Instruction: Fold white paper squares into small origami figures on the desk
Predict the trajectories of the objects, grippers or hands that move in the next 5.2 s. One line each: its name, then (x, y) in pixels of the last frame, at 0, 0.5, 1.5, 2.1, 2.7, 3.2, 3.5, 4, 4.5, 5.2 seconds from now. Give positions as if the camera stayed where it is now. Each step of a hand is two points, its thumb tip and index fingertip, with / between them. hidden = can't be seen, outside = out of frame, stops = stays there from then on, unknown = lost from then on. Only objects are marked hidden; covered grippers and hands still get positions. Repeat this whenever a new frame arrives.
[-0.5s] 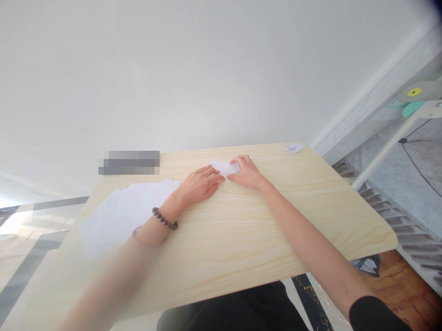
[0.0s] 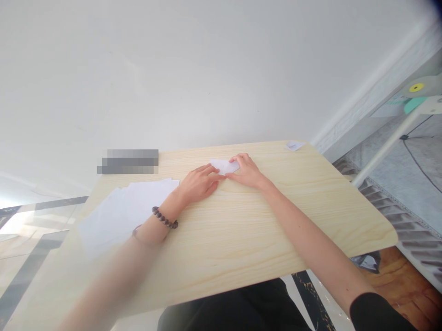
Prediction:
white paper being folded into origami: (224, 166) (224, 167) (223, 168) (222, 168) (222, 169) (220, 171) stops
left hand: (217, 183)/(226, 179) (217, 183)/(226, 179) (218, 183)/(226, 180) (218, 183)/(226, 180) (218, 183)/(227, 179) (215, 179)/(215, 166) (215, 178)/(215, 162) (215, 179)/(216, 173) (216, 179)/(219, 177) (214, 176)/(215, 175)
right hand: (228, 176)/(230, 162) (242, 168)/(234, 151) (234, 169)/(232, 154) (237, 169)/(232, 151) (232, 170)/(230, 159) (225, 178)/(224, 165) (227, 177)/(225, 166) (227, 177)/(225, 174) (229, 172)/(230, 178) (226, 176)/(227, 173)

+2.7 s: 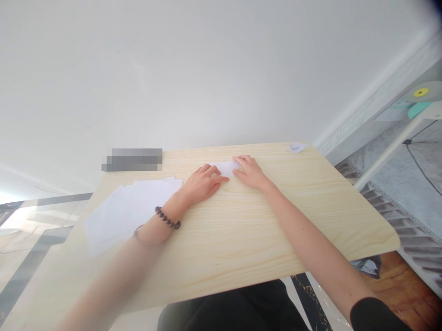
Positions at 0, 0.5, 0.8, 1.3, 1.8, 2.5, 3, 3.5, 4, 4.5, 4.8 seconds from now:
left hand: (220, 183)/(229, 180) (217, 179)/(218, 166) (217, 178)/(218, 162) (218, 179)/(219, 173) (219, 179)/(221, 177) (217, 176)/(217, 176) (216, 177)/(213, 164) (218, 177)/(214, 170) (219, 175)/(216, 168) stops
right hand: (235, 171)/(232, 159) (227, 179)/(226, 165) (229, 177)/(228, 166) (230, 177)/(228, 174) (231, 172)/(232, 178) (228, 177)/(229, 174) (228, 177)/(230, 174) (231, 172)/(231, 172) (226, 176)/(226, 173) (226, 179)/(227, 179) (226, 178)/(229, 180)

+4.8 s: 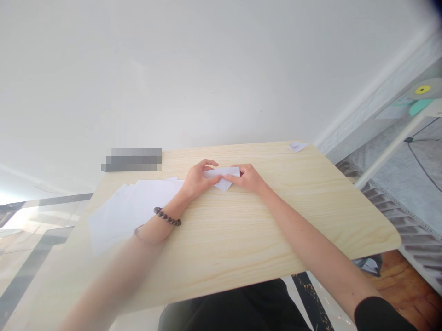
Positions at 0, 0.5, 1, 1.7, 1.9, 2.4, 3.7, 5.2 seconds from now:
left hand: (222, 178)/(218, 167) (216, 174)/(212, 168) (221, 177)/(215, 180) (210, 179)/(213, 185) (215, 179)/(213, 184) (218, 177)/(214, 181) (210, 178)/(212, 184) (216, 173)/(217, 175)
right hand: (226, 178)/(229, 180) (233, 172)/(235, 175) (227, 176)/(231, 179) (230, 176)/(233, 180) (229, 175)/(233, 179) (227, 179)/(231, 184) (236, 174)/(238, 180) (231, 174)/(238, 180)

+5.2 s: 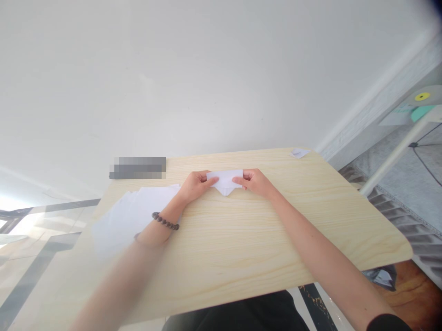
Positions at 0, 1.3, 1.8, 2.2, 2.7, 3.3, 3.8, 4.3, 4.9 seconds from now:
left hand: (219, 180)/(220, 181) (219, 182)/(219, 177) (221, 183)/(219, 170) (221, 182)/(220, 175) (218, 183)/(219, 175) (218, 180)/(218, 178) (214, 174)/(215, 172) (217, 182)/(220, 180) (214, 180)/(217, 180)
right hand: (234, 180)/(241, 187) (236, 180)/(237, 183) (232, 183)/(237, 189) (227, 185)/(239, 189) (230, 183)/(237, 186) (234, 180)/(248, 183) (238, 173)/(234, 171) (236, 181)/(233, 178) (235, 182)/(233, 182)

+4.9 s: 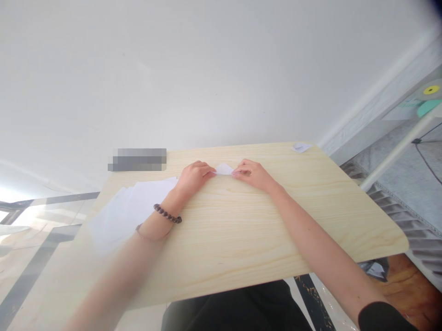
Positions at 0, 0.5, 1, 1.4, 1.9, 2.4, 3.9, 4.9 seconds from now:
right hand: (235, 176)/(233, 176) (236, 172)/(236, 176) (236, 171)/(231, 172) (235, 170)/(232, 172) (235, 172)/(233, 169) (234, 171)/(234, 166) (246, 173)/(241, 158) (229, 173)/(224, 172)

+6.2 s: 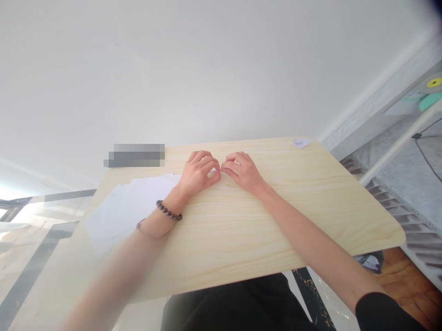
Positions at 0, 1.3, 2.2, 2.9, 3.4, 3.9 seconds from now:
right hand: (226, 169)/(223, 171) (236, 165)/(233, 165) (241, 162)/(239, 163) (231, 169)/(229, 170) (234, 167)/(233, 165) (233, 168)/(232, 161)

